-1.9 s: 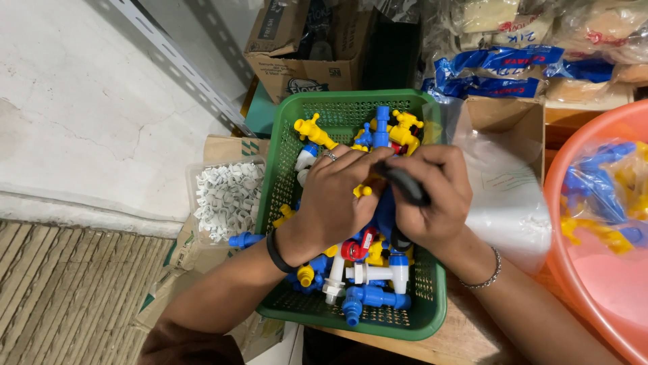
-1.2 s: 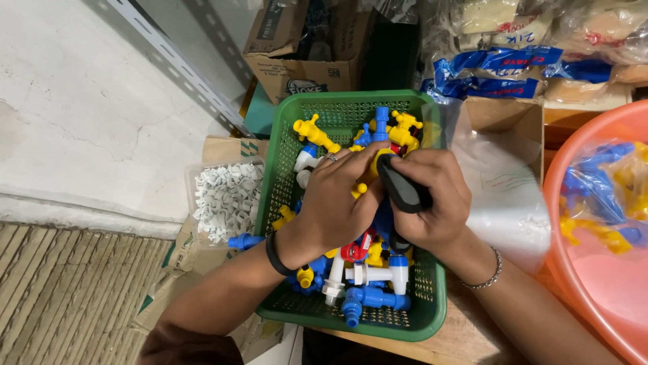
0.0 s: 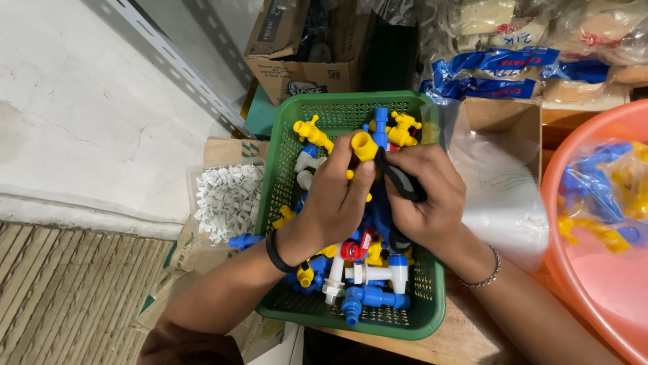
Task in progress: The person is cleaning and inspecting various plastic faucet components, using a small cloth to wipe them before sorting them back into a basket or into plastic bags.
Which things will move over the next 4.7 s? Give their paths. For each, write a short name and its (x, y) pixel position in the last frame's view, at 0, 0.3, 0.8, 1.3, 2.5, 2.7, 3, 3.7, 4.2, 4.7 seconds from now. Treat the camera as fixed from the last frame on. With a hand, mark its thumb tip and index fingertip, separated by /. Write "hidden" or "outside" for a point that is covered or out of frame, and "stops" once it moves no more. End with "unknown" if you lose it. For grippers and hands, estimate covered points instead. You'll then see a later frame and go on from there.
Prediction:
yellow plastic faucet with star handle: (362, 156) (368, 160) (379, 156) (377, 161) (376, 158) (377, 160) (375, 151) (361, 143) (362, 141) (367, 147)
black and blue cloth: (396, 195) (401, 189) (388, 191) (385, 196) (413, 180) (412, 181) (406, 184) (401, 188) (394, 194) (401, 191)
left hand: (366, 165)/(373, 146) (378, 173)/(382, 147) (365, 170)/(380, 137) (363, 175)/(380, 138) (386, 176)/(379, 141) (392, 181)/(378, 137) (380, 161)/(372, 131) (362, 158)/(364, 129) (355, 152)/(372, 171) (370, 155)/(377, 172)
right hand: (389, 165)/(384, 154) (393, 160)/(392, 149) (375, 176)/(379, 159) (370, 182)/(372, 168) (418, 149)/(426, 143) (405, 153)/(420, 147) (397, 153)/(406, 142) (420, 154)/(419, 145) (385, 177)/(392, 162) (413, 152)/(419, 146)

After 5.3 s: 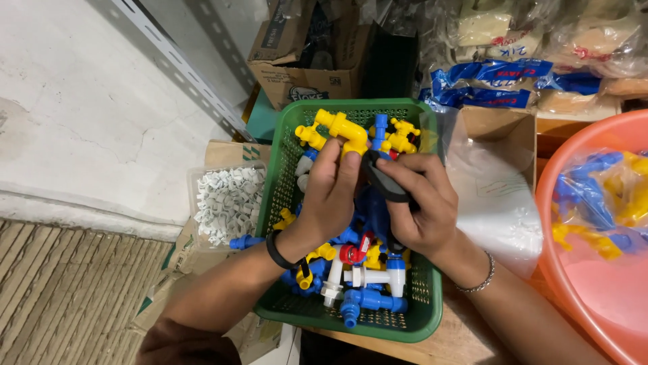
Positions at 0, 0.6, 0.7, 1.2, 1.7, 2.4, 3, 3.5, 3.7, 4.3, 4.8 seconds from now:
yellow plastic faucet with star handle: (352, 140) (360, 153) (365, 155) (373, 166) (384, 178) (385, 181) (374, 190) (377, 183) (383, 183) (377, 165) (369, 171)
black and blue cloth: (383, 191) (390, 197) (396, 195) (401, 189) (402, 199) (405, 199) (402, 196) (400, 197) (405, 198) (408, 187) (399, 179)
left hand: (353, 157)/(369, 158) (368, 164)/(375, 161) (374, 164)/(379, 165) (382, 178)/(379, 187) (394, 193)/(386, 177) (395, 190)/(390, 163) (392, 194)/(388, 188) (387, 186)/(380, 182) (389, 189)/(380, 188) (376, 170)/(381, 165) (350, 154)/(373, 171)
right hand: (391, 177)/(380, 158) (411, 167)/(399, 157) (423, 159)/(415, 149) (394, 167)/(396, 148) (427, 158)/(399, 166) (431, 156)/(406, 146) (399, 161)/(388, 158) (412, 152)/(390, 150) (424, 143)/(407, 134) (428, 141)/(435, 136) (390, 168)/(393, 143)

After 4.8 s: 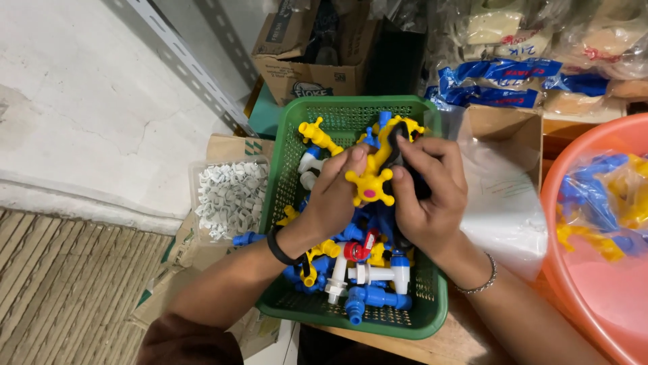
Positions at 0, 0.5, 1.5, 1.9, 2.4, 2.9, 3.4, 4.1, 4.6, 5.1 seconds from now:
yellow plastic faucet with star handle: (375, 168) (368, 164) (375, 157) (374, 154) (375, 159) (377, 156) (388, 173) (397, 183) (388, 176) (388, 192)
black and blue cloth: (407, 176) (397, 189) (387, 198) (388, 201) (396, 195) (402, 189) (408, 182) (412, 178) (413, 181) (407, 180)
left hand: (356, 150)/(379, 169) (352, 150)/(378, 158) (361, 154)/(381, 167) (350, 151)/(372, 165) (360, 154)/(382, 167) (367, 147)/(383, 172) (375, 160)/(401, 156) (385, 168)/(401, 164) (371, 161)/(398, 162) (376, 163)/(389, 192)
right hand: (398, 165)/(402, 140) (379, 179)/(388, 162) (377, 186)/(379, 176) (377, 184)/(372, 176) (405, 169)/(404, 160) (394, 169)/(402, 161) (421, 153)/(416, 141) (435, 150)/(420, 146) (445, 147)/(434, 140) (402, 164)/(402, 145)

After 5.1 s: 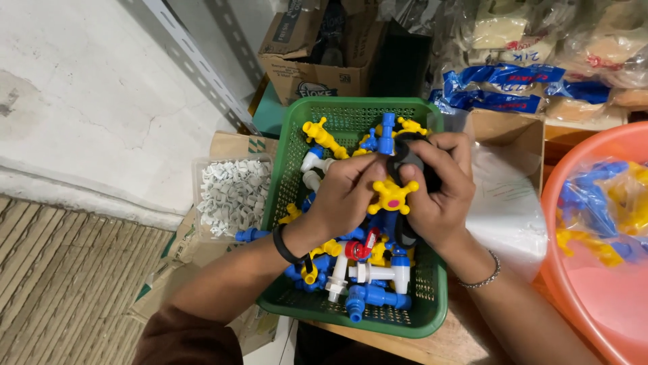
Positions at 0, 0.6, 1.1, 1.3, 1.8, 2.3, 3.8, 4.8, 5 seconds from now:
yellow plastic faucet with star handle: (392, 191) (395, 171) (393, 180) (391, 185) (388, 174) (390, 183) (386, 155) stops
left hand: (381, 161)/(393, 191) (381, 160)/(404, 162) (398, 173)/(399, 176) (402, 182)/(394, 182) (386, 156)/(390, 175) (383, 161)/(381, 190) (387, 167)/(390, 184) (371, 165)/(387, 179) (379, 164)/(394, 180)
right hand: (407, 163)/(407, 144) (426, 149)/(434, 122) (423, 145)/(419, 130) (424, 150)/(406, 153) (416, 152)/(422, 146) (409, 150)/(394, 136) (414, 154)/(420, 135) (401, 172)/(399, 153) (408, 158)/(424, 130)

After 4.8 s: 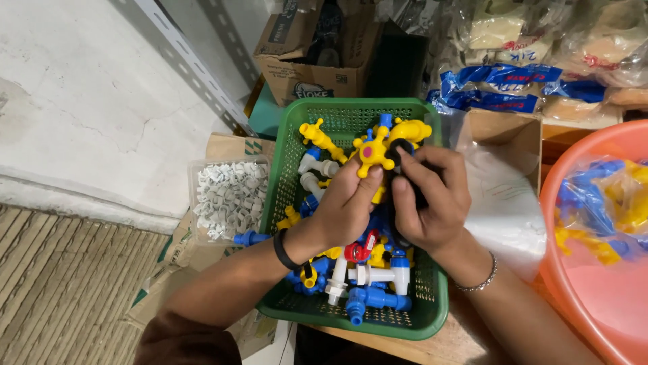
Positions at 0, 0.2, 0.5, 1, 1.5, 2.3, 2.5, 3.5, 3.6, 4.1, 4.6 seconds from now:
yellow plastic faucet with star handle: (381, 152) (383, 156) (386, 154) (386, 153) (392, 157) (386, 159) (388, 149) (388, 146) (393, 148) (398, 144) (395, 154)
black and blue cloth: (403, 180) (411, 180) (408, 186) (411, 187) (412, 190) (408, 187) (402, 187) (402, 180) (402, 184) (405, 187) (411, 189)
left hand: (371, 167)/(387, 181) (379, 166)/(394, 182) (377, 168)/(394, 178) (376, 167)/(394, 180) (385, 170)/(406, 180) (382, 169)/(396, 181) (378, 165)/(394, 176) (374, 164)/(398, 129) (379, 170)/(402, 139) (380, 181)/(400, 145) (382, 173)/(398, 135)
right hand: (401, 174)/(399, 154) (409, 160)/(424, 131) (411, 161)/(412, 146) (409, 172)/(416, 165) (421, 167)/(414, 154) (413, 160)/(404, 146) (409, 168)/(411, 157) (404, 161)/(407, 140) (412, 162)/(412, 148) (405, 161)/(412, 160) (423, 160)/(421, 146)

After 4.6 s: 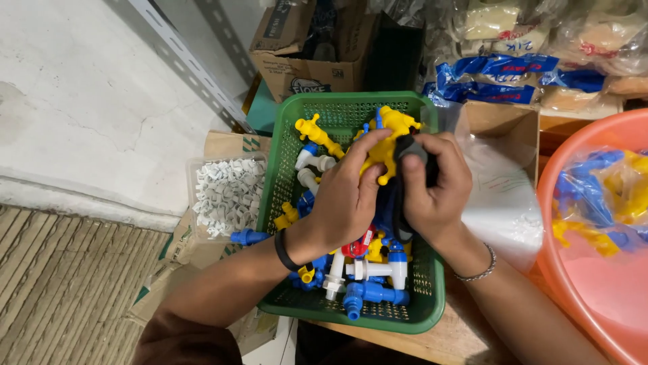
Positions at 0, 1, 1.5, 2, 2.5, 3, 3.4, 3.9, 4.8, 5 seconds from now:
yellow plastic faucet with star handle: (385, 148) (364, 152) (377, 149) (360, 148) (377, 155) (379, 144) stops
black and blue cloth: (402, 182) (384, 182) (394, 183) (384, 174) (397, 183) (394, 185) (391, 184) (396, 180) (396, 186) (394, 186)
left hand: (372, 168)/(387, 129) (367, 152)/(384, 127) (373, 170)/(380, 146) (365, 178)/(374, 179) (370, 177)/(389, 146) (371, 160)/(389, 134) (369, 159)/(383, 135) (370, 159)/(382, 134) (378, 160)/(390, 146) (372, 158)/(386, 145)
right hand: (412, 154)/(411, 139) (383, 161)/(380, 143) (410, 159)/(408, 154) (382, 162)/(359, 155) (414, 149)/(418, 133) (396, 156)/(404, 148) (386, 165)/(393, 154) (394, 155)/(405, 131) (407, 146)/(410, 145) (393, 153)/(400, 153)

